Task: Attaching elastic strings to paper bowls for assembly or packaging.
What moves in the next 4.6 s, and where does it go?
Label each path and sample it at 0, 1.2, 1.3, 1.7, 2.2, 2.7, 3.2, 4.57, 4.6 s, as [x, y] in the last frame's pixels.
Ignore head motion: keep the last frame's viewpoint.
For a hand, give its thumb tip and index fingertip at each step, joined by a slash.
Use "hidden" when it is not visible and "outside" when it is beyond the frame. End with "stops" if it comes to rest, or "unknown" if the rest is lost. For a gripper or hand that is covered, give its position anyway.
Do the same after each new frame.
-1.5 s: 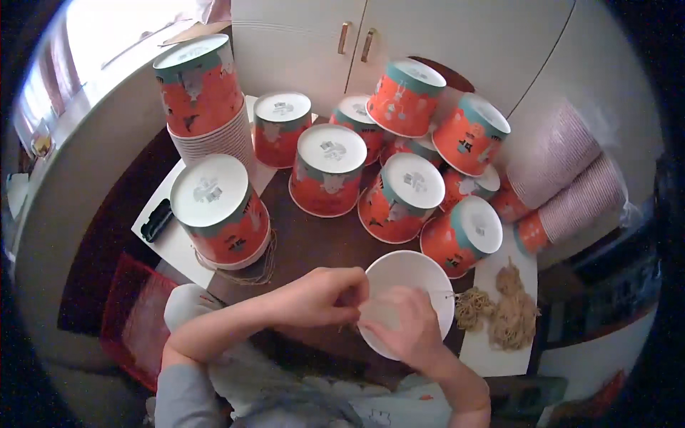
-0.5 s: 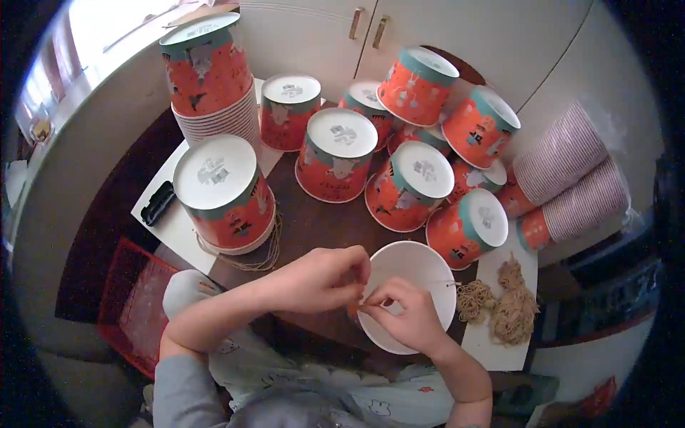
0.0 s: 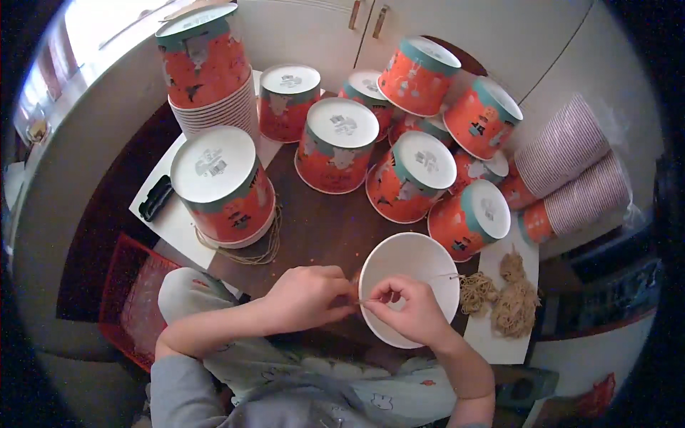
left hand: [347, 310]/[346, 299] [355, 306]/[357, 297] [355, 304]/[356, 296] [357, 300]/[360, 304] [358, 298]/[360, 302] [361, 295]/[361, 302] [360, 311]/[365, 307] [362, 305]/[363, 302] [361, 305]/[363, 301]

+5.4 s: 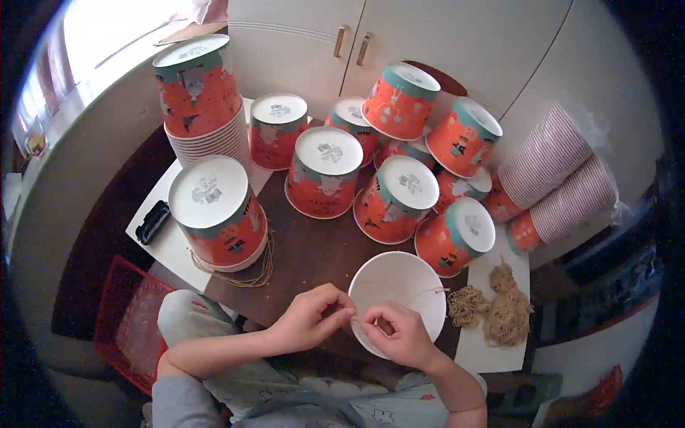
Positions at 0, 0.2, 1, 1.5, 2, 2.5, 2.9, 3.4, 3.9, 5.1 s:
orange and teal paper bowl: [397, 299] [397, 299] [397, 299] [388, 306] [396, 295] [394, 300] [282, 166] [221, 175] [213, 201] [213, 201]
orange and teal paper bowl: [323, 172] [323, 172] [323, 172] [323, 172] [323, 172] [323, 172] [323, 172] [323, 172] [323, 172] [353, 256]
tan twine string: [359, 320] [359, 320] [357, 328] [383, 316] [386, 326] [364, 362] [267, 343] [214, 276] [240, 286] hidden
left hand: [350, 315]/[349, 308] [351, 314]/[347, 308] [348, 327]/[351, 319] [342, 335]/[344, 326] [350, 328]/[350, 322] [352, 309]/[339, 315] [239, 276]/[225, 277] [174, 215]/[171, 217] [170, 232]/[161, 215] [287, 260]/[284, 249]

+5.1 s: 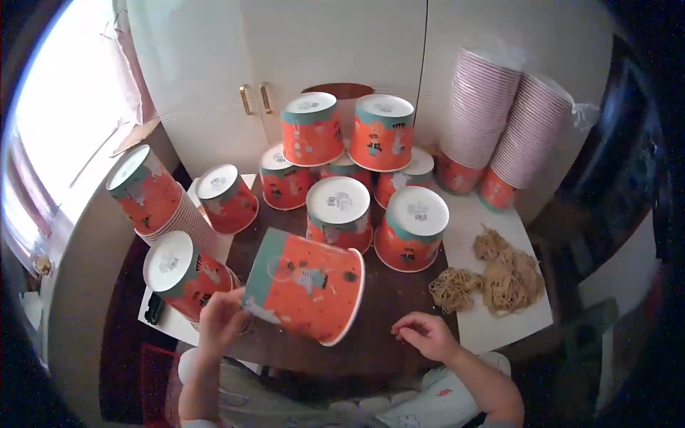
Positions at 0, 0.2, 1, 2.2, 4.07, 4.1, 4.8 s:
orange and teal paper bowl: [305, 286] [318, 300] [331, 299] [382, 315] stops
tan twine string: hidden hidden hidden [450, 289] [384, 286] [384, 284] [346, 318]
left hand: [244, 304]/[238, 297] [261, 324]/[252, 316] [276, 316]/[280, 304] [308, 334]/[308, 309] [353, 303]/[357, 306] [349, 306]/[353, 309] [338, 329]/[336, 321]
right hand: [402, 332]/[397, 328] [400, 332]/[393, 327] [422, 323]/[416, 316] [452, 286]/[450, 283] [417, 261]/[417, 259] [418, 261]/[419, 259] [350, 328]/[347, 312]

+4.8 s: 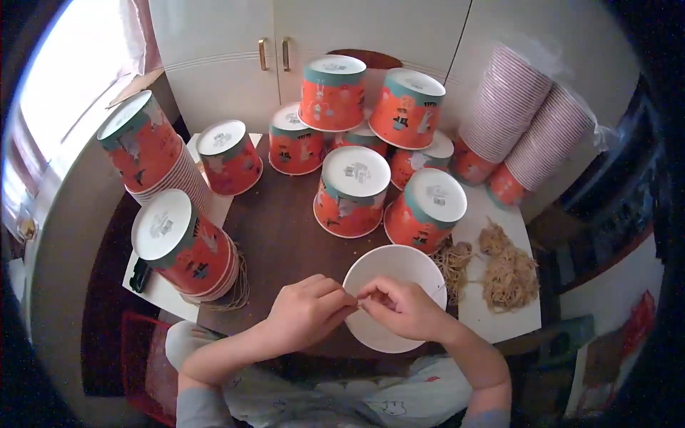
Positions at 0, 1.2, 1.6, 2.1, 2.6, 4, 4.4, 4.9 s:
tan twine string: [359, 301] [343, 304] [341, 307] [340, 308] [318, 303] [340, 319] [346, 304] [341, 306]
left hand: [350, 313]/[349, 304] [330, 313]/[336, 288] [329, 314]/[332, 294] [331, 316]/[330, 305] [290, 302]/[292, 298] [340, 295]/[339, 295] [343, 308]/[338, 295] [332, 306]/[327, 291]
right hand: [362, 311]/[359, 294] [349, 306]/[351, 301] [348, 307]/[348, 302] [347, 309]/[350, 304] [368, 316]/[366, 298] [353, 327]/[356, 322] [349, 312]/[351, 293] [350, 307]/[355, 295]

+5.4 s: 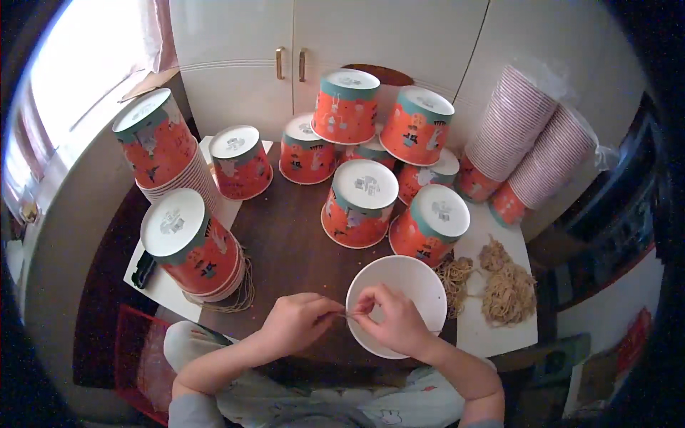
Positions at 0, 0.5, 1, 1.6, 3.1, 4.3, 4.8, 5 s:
left hand: [333, 321]/[335, 311] [343, 317]/[345, 304] [341, 315]/[344, 304] [344, 310]/[348, 313] [341, 316]/[342, 308] [343, 311]/[341, 305] [346, 327]/[348, 315] [341, 321]/[343, 314]
right hand: [355, 316]/[363, 302] [355, 315]/[362, 301] [352, 316]/[364, 303] [355, 316]/[357, 308] [358, 317]/[360, 313] [357, 323]/[358, 321] [358, 322]/[358, 312] [360, 319]/[365, 300]

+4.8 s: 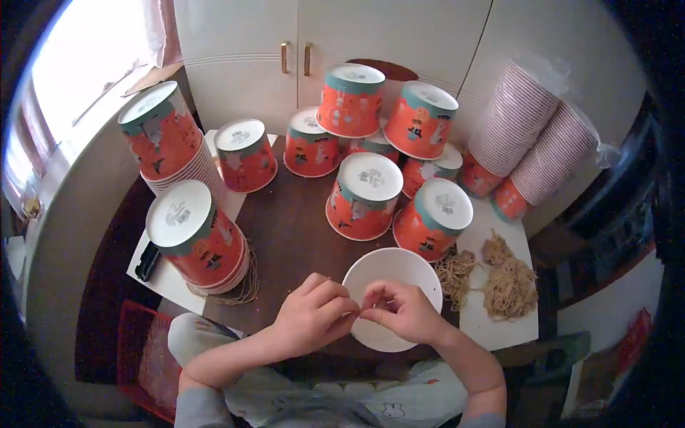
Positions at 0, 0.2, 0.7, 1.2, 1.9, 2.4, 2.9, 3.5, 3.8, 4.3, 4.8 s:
orange and teal paper bowl: [392, 297] [392, 297] [389, 301] [390, 301] [385, 292] [381, 286] [393, 287] stops
tan twine string: [360, 311] [359, 310] [389, 300] [385, 300] [437, 311] [469, 279] [456, 277] [441, 279] [424, 300] [417, 295] [411, 287]
left hand: [351, 317]/[354, 305] [347, 312]/[349, 305] [339, 313]/[339, 304] [345, 312]/[345, 305] [336, 297]/[337, 293] [384, 344]/[392, 328] [331, 296]/[351, 282] [408, 325]/[411, 315] [365, 332]/[365, 325] [343, 363]/[346, 351] [338, 350]/[343, 340]
right hand: [363, 313]/[363, 302] [366, 310]/[370, 291] [399, 295]/[415, 276] [392, 295]/[407, 279] [441, 327]/[449, 302] [538, 285]/[523, 283] [504, 256]/[495, 266] [495, 259]/[484, 273] [447, 327]/[441, 308] [364, 361]/[364, 331] [360, 349]/[358, 336]

